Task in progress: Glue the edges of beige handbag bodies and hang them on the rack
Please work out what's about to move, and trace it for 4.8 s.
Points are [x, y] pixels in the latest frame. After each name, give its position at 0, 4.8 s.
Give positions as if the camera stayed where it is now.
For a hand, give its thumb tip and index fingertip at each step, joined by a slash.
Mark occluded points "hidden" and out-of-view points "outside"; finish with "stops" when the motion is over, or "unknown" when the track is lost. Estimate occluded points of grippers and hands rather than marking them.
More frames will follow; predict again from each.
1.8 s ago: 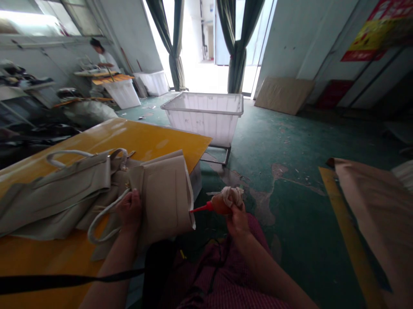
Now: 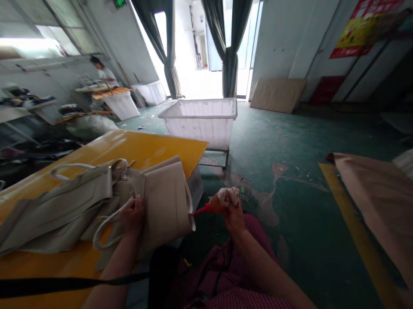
beige handbag body: [165, 204] [130, 219]
glue bottle with red nozzle: [221, 202] [233, 216]
left hand: [139, 198]/[140, 209] [78, 185]/[87, 187]
right hand: [225, 200]/[231, 194] [241, 213]/[236, 205]

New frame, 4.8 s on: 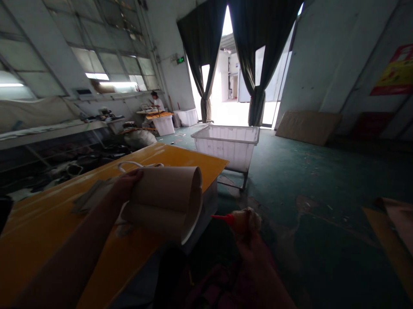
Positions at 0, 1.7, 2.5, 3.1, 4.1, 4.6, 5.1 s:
beige handbag body: [165, 202] [167, 215] [166, 218] [165, 220] [169, 217] [173, 166] [179, 201]
glue bottle with red nozzle: [242, 222] [223, 221] [231, 228] [225, 241] hidden hidden [229, 218]
left hand: [146, 169]/[147, 173] [146, 195]/[145, 195] [140, 204]/[141, 203] [141, 207]/[140, 206] [160, 188]/[161, 190] [149, 144]/[147, 147] [158, 205]/[158, 206]
right hand: [249, 219]/[245, 215] [225, 216]/[231, 212] [238, 219]/[236, 220] [228, 237]/[234, 234] unknown

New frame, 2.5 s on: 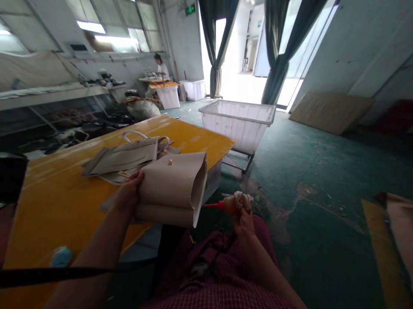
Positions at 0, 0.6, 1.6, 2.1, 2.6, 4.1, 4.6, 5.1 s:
beige handbag body: [172, 189] [171, 190] [175, 189] [181, 138] [184, 175] stops
glue bottle with red nozzle: [234, 204] [227, 215] hidden hidden [233, 196] [230, 202] stops
left hand: [147, 173]/[147, 172] [148, 176]/[147, 175] [167, 160]/[167, 162] [155, 108]/[152, 112] [164, 176]/[164, 177] stops
right hand: [242, 198]/[239, 198] [231, 212]/[236, 210] unknown

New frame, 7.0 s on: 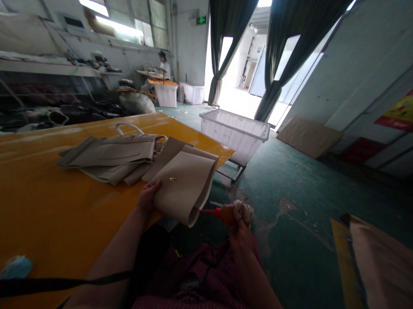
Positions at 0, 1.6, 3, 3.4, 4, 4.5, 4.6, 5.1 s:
beige handbag body: [183, 183] [183, 183] [177, 172] [150, 176] outside outside outside outside
glue bottle with red nozzle: [233, 214] hidden hidden [245, 230] [174, 205] [155, 189] [156, 192] [158, 196]
left hand: [163, 182]/[162, 181] [164, 182]/[164, 181] [167, 119]/[161, 120] [121, 111]/[107, 116] outside outside outside unknown

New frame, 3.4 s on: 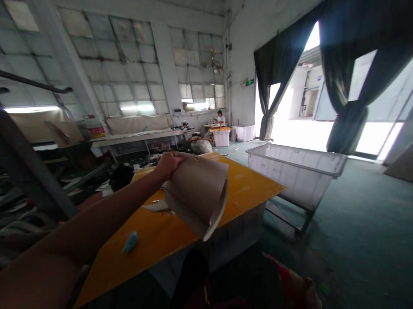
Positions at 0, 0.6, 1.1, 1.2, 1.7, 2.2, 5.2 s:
beige handbag body: [199, 193] [138, 182] [126, 192] [127, 191] [125, 187] [127, 198] [250, 161]
glue bottle with red nozzle: [294, 288] [213, 224] [203, 209] [203, 212] stops
small blue wiping cloth: [130, 242] [130, 242] [130, 242] [130, 242] [130, 242] [143, 252] hidden
left hand: [190, 156]/[185, 159] [114, 155]/[114, 162] [102, 169]/[102, 177] [103, 169]/[103, 176] [97, 171]/[101, 175] [104, 179]/[105, 185] [245, 128]/[242, 131]
right hand: [298, 265]/[307, 250] [216, 220]/[212, 220] [205, 217]/[204, 211] [208, 217]/[205, 210] [147, 245]/[151, 243] [151, 253]/[142, 254] unknown

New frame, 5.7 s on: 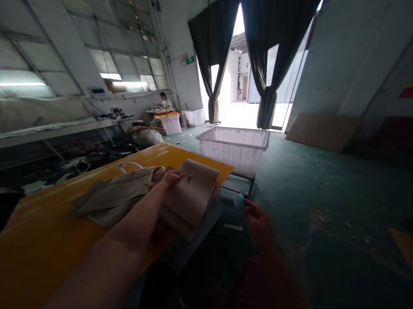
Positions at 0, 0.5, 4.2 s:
small blue wiping cloth: [239, 202] [195, 211] [147, 287]
left hand: [183, 175]/[181, 179] [181, 184]/[180, 187] unknown
right hand: [242, 207]/[241, 202] [199, 215]/[194, 215] unknown

